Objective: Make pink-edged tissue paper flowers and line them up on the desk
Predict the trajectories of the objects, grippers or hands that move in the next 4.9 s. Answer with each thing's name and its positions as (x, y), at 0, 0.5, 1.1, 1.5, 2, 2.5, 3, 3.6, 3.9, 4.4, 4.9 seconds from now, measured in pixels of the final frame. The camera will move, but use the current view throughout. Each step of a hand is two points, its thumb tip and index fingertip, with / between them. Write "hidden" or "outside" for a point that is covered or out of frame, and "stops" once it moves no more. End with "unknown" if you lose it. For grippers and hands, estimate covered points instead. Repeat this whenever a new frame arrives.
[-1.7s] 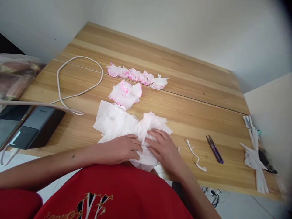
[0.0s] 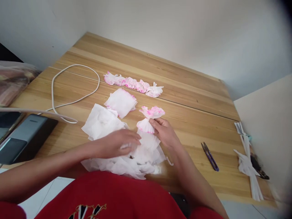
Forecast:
pink-edged tissue stack: (149, 119) (145, 123) (141, 121) (138, 143) (131, 160) (130, 155) (132, 158) (140, 151) (153, 115) (149, 112) (146, 112)
left hand: (134, 152)/(141, 148) (145, 127)/(144, 122) (141, 119)/(141, 118) (143, 140)/(142, 135) (127, 158)/(124, 155) (124, 152)/(122, 149) (124, 154)/(121, 151) (127, 142)/(124, 140) (140, 112)/(142, 104) (142, 111)/(143, 102) (141, 113)/(144, 101)
right hand: (150, 118)/(147, 123) (143, 124)/(141, 121) (149, 122)/(149, 126) (145, 142)/(144, 143) (141, 164)/(141, 163) (146, 158)/(148, 164) (144, 160)/(141, 163) (155, 150)/(154, 154) (162, 115)/(163, 120) (153, 114)/(149, 113) (147, 111)/(144, 115)

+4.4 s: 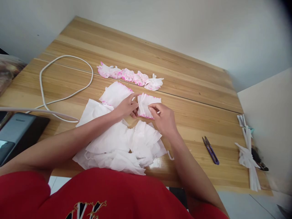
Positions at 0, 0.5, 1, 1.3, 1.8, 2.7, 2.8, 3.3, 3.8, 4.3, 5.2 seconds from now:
single pink-edged tissue sheet: (151, 105) (150, 105) (152, 106) (173, 109) (183, 117) (185, 119) stops
left hand: (140, 105)/(141, 95) (139, 107)/(142, 94) (136, 108)/(140, 94) (136, 108)/(140, 94) (138, 107)/(140, 95) (138, 112)/(144, 104) (142, 118)/(148, 114) (143, 130)/(156, 124) (140, 129)/(146, 120) (139, 128)/(143, 125) (139, 132)/(143, 126)
right hand: (152, 108)/(148, 108) (145, 105)/(142, 109) (151, 106)/(150, 109) (183, 109)/(182, 108) (181, 117)/(179, 113) (158, 124)/(158, 122) (153, 131)/(154, 127) (155, 129)/(154, 130) (152, 137)/(155, 117) (149, 134)/(152, 118) (151, 135)/(151, 120)

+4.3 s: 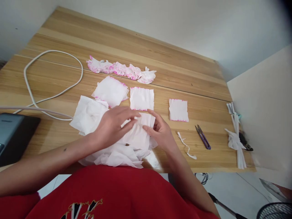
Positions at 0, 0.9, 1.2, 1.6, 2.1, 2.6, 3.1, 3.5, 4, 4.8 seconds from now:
plain white tissue stack: (140, 131) (137, 131) (138, 131) (137, 132) (137, 132) (139, 133) (142, 128) (154, 122) (150, 106) (129, 84)
left hand: (134, 120)/(137, 117) (134, 125)/(138, 119) (135, 126)/(140, 119) (137, 124)/(141, 116) (138, 128)/(140, 116) (137, 130)/(142, 118) (122, 135)/(132, 132) (141, 123)/(142, 98) (151, 100)/(146, 103) (123, 71)/(124, 75)
right hand: (144, 126)/(147, 111) (145, 126)/(145, 112) (145, 127)/(144, 113) (139, 132)/(142, 114) (146, 131)/(143, 116) (144, 131)/(145, 115) (155, 126)/(155, 113) (164, 119)/(165, 105) (157, 104)/(153, 101) (161, 92)/(159, 97)

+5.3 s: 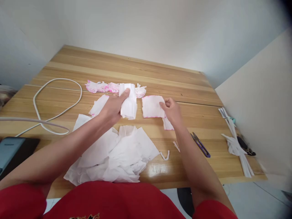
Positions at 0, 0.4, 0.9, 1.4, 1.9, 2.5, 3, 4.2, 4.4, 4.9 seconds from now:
pink-edged tissue stack: (153, 106) (182, 105) (170, 105) (144, 108) (143, 112) stops
plain white tissue stack: (128, 101) (150, 111) (144, 112) (136, 118) hidden hidden hidden hidden hidden hidden
left hand: (130, 89)/(132, 92) (146, 105)/(145, 105) (138, 117)/(141, 114) (135, 100)/(133, 93) (137, 104)/(138, 93) (141, 121)/(142, 119) (138, 120)/(140, 118) (136, 119)/(141, 117) stops
right hand: (160, 103)/(161, 103) (187, 103)/(187, 100) (173, 100)/(171, 97) (149, 102)/(147, 99) (150, 107)/(150, 102) (149, 107)/(148, 104) (155, 103)/(156, 98) (143, 92)/(140, 83) (143, 93)/(141, 84) (151, 94)/(151, 88)

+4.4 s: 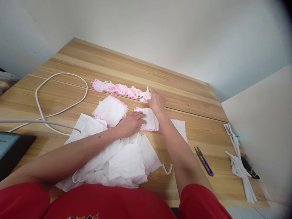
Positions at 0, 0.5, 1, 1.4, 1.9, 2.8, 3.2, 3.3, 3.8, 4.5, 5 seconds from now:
pink-edged tissue stack: (148, 119) (148, 119) (148, 119) (148, 119) (147, 120) (155, 117) (164, 127) (159, 128) (147, 135) (137, 137) (139, 142)
left hand: (140, 125)/(146, 124) (140, 125)/(146, 124) (140, 124)/(145, 124) (140, 124)/(145, 124) (135, 113)/(142, 110) (153, 116)/(148, 117) (162, 124)/(158, 123) (156, 128)/(153, 126) (141, 123)/(136, 129) (135, 130)/(137, 127) (133, 135)/(135, 135)
right hand: (150, 98)/(149, 89) (159, 101)/(159, 94) (156, 117)/(160, 121) (158, 116)/(160, 118) (154, 114)/(154, 108) (165, 113)/(167, 104) (177, 135)/(161, 122) (167, 134)/(158, 126) (162, 132)/(159, 140) (149, 135)/(150, 128) (153, 139)/(154, 137)

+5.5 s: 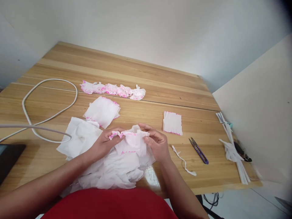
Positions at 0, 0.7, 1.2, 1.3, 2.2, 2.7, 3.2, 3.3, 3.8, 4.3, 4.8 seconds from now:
pink-edged tissue stack: (130, 141) (129, 142) (132, 135) (132, 135) (136, 134) (135, 135) (128, 131) (130, 134) (131, 134) (133, 136) (132, 147)
left hand: (125, 135)/(129, 134) (123, 136)/(126, 137) (126, 126)/(129, 124) (126, 124)/(129, 124) (128, 117)/(124, 126) (125, 114)/(124, 124) (129, 112)/(121, 128) (135, 114)/(125, 131) (126, 132)/(123, 137) (134, 131)/(132, 139) (133, 122)/(135, 144)
right hand: (143, 138)/(144, 137) (143, 139)/(144, 139) (148, 131)/(150, 131) (149, 131)/(151, 125) (150, 127)/(147, 133) (150, 128)/(143, 130) (146, 127)/(147, 116) (138, 129)/(139, 114) (143, 123)/(142, 127) (140, 128)/(140, 118) (146, 131)/(139, 134)

